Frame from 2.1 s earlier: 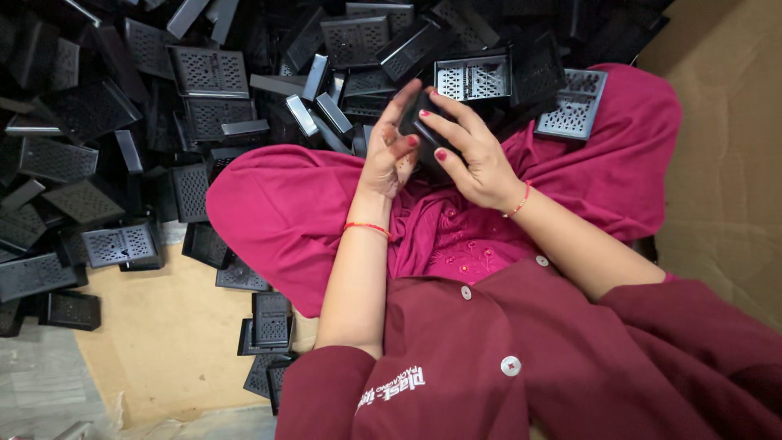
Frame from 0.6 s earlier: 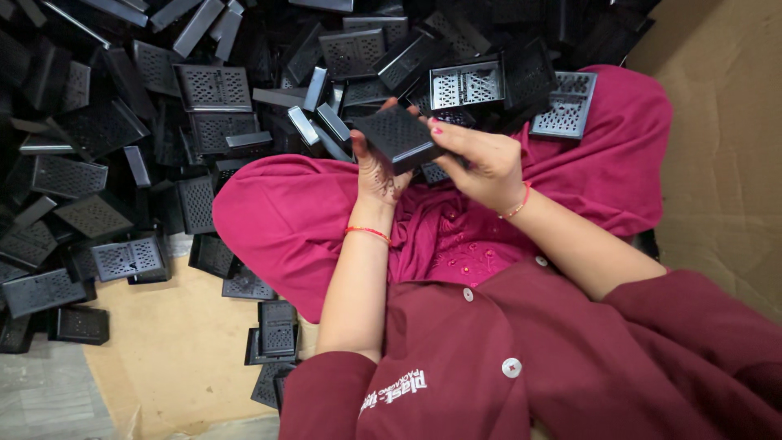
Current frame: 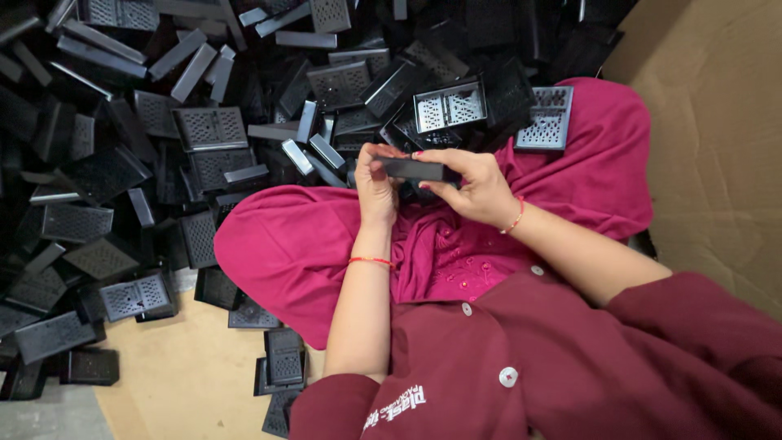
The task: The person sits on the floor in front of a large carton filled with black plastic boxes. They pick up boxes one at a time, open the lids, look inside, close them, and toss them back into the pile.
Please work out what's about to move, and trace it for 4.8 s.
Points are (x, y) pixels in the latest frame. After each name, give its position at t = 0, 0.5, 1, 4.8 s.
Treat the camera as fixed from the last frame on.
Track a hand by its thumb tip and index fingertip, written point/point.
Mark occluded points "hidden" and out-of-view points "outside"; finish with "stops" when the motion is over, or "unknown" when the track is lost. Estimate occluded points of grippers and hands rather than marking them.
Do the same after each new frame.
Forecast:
left hand: (372, 165)/(389, 159) (339, 150)/(385, 126) (344, 151)/(393, 125) (345, 103)/(359, 80)

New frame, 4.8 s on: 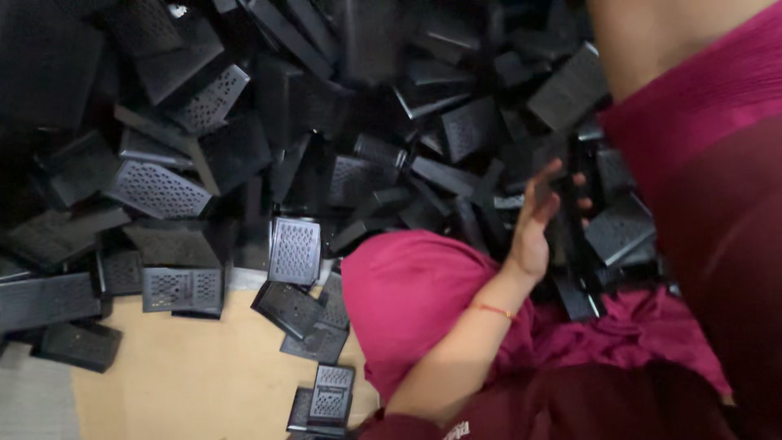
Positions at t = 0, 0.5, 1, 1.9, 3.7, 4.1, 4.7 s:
black perforated plastic box: hidden (543, 202) (526, 209) (700, 349) hidden hidden hidden
left hand: (549, 196)/(555, 164) (520, 175)/(537, 152) (512, 189)/(518, 163) (701, 396)/(687, 284) outside (540, 303)/(559, 265) (510, 261)/(500, 205)

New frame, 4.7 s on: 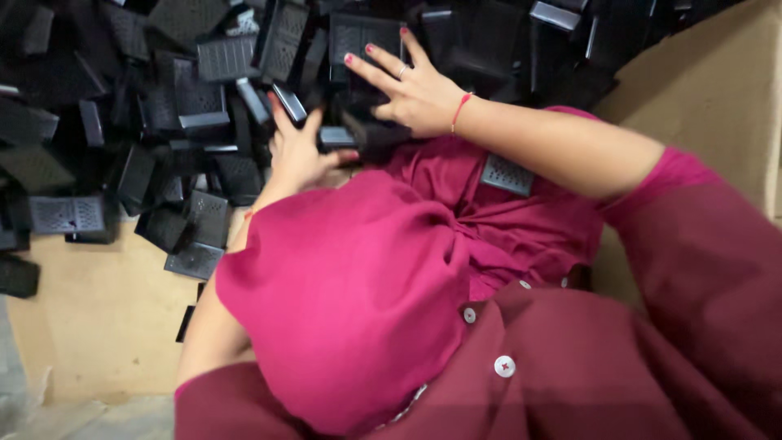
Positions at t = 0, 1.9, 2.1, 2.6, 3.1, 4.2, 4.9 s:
black perforated plastic box: hidden (317, 27) (325, 5) (373, 77) (301, 63) (369, 93) (398, 91)
left hand: (352, 159)/(325, 105) outside outside (343, 23)/(385, 37) (231, 13)/(293, 9) (351, 69)/(362, 41) (398, 119)/(396, 50)
right hand: (402, 121)/(379, 114) (703, 304)/(700, 318) (677, 337)/(707, 362) (661, 258)/(723, 234) (464, 51)/(499, 27) (430, 109)/(424, 52) (420, 128)/(409, 88)

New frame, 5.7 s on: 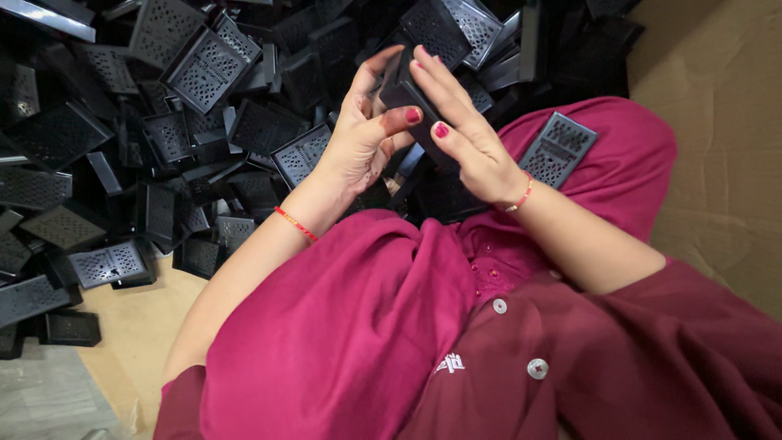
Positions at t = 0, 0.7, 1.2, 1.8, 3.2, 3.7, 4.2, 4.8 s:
black perforated plastic box: (415, 104) (416, 93) (412, 93) (404, 86) (420, 128) hidden hidden hidden
black perforated plastic lid: (435, 31) (435, 31) (435, 31) (435, 31) (435, 31) (435, 31) (435, 31) (427, 54)
left hand: (415, 117)/(399, 50) (416, 120)/(401, 41) (413, 119)/(402, 42) (373, 75)/(378, 32) (411, 121)/(386, 101) (366, 92)/(338, 46) (369, 93)/(341, 54) (389, 89)/(353, 45)
right hand: (434, 133)/(410, 72) (452, 130)/(430, 83) (429, 145)/(417, 73) (423, 131)/(442, 97) (438, 164)/(445, 125) unknown

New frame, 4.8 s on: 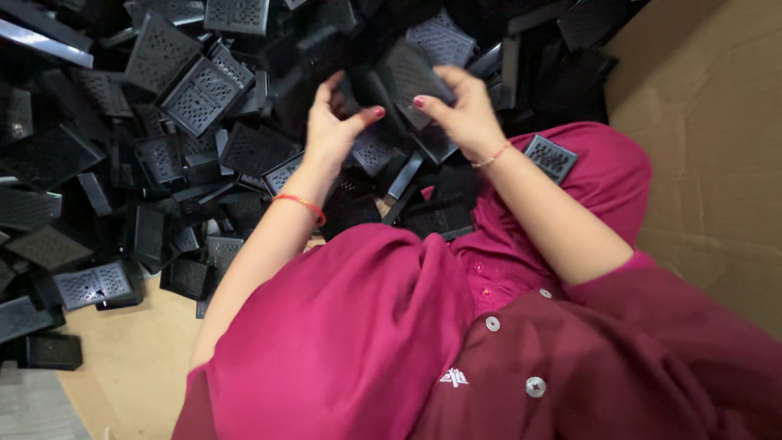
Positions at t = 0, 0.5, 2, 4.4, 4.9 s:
black plastic box base: (358, 98) (345, 118) (364, 125) hidden hidden
black perforated plastic lid: (413, 83) (390, 77) (380, 125) hidden hidden
left hand: (378, 114)/(344, 72) (337, 111)/(344, 47) (393, 179)/(369, 82) (295, 111)/(327, 101) (384, 104)/(383, 100)
right hand: (417, 97)/(418, 70) (392, 132)/(406, 77) (410, 170)/(388, 125) (431, 48)/(443, 38) (412, 105)/(426, 68)

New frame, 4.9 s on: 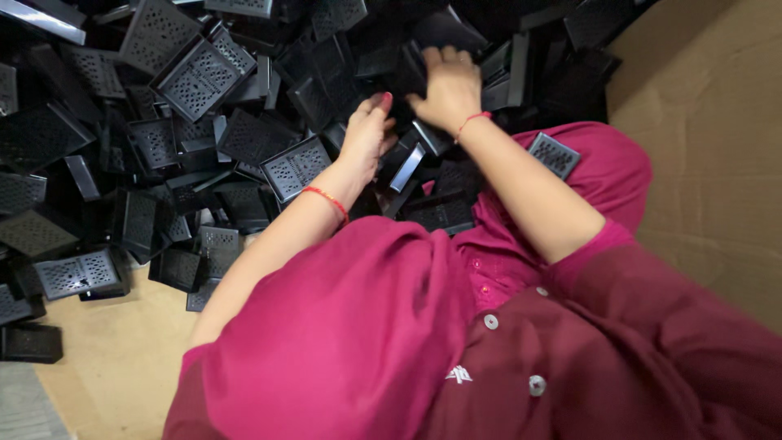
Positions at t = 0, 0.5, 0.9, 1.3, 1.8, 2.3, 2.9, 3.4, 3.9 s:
black perforated plastic box: hidden (377, 99) (338, 109) (339, 115) (348, 122) (380, 112) (378, 116) (374, 120) (356, 119)
black perforated plastic lid: hidden hidden (437, 51) (385, 102) (406, 111) (394, 112) (392, 117) (384, 119) (360, 112)
left hand: (387, 97)/(385, 94) (360, 98)/(364, 59) (282, 98)/(331, 40) (295, 100)/(346, 50) (298, 104)/(366, 58) (390, 162)/(374, 67) (390, 162)/(373, 70) (387, 158)/(364, 78) (319, 118)/(351, 70)
right hand: (415, 100)/(431, 62) (387, 135)/(397, 108) (439, 61)/(461, 16) (390, 146)/(403, 92) (416, 157)/(409, 82) (409, 157)/(392, 110) (413, 155)/(390, 111) (401, 180)/(381, 105) (408, 148)/(412, 120)

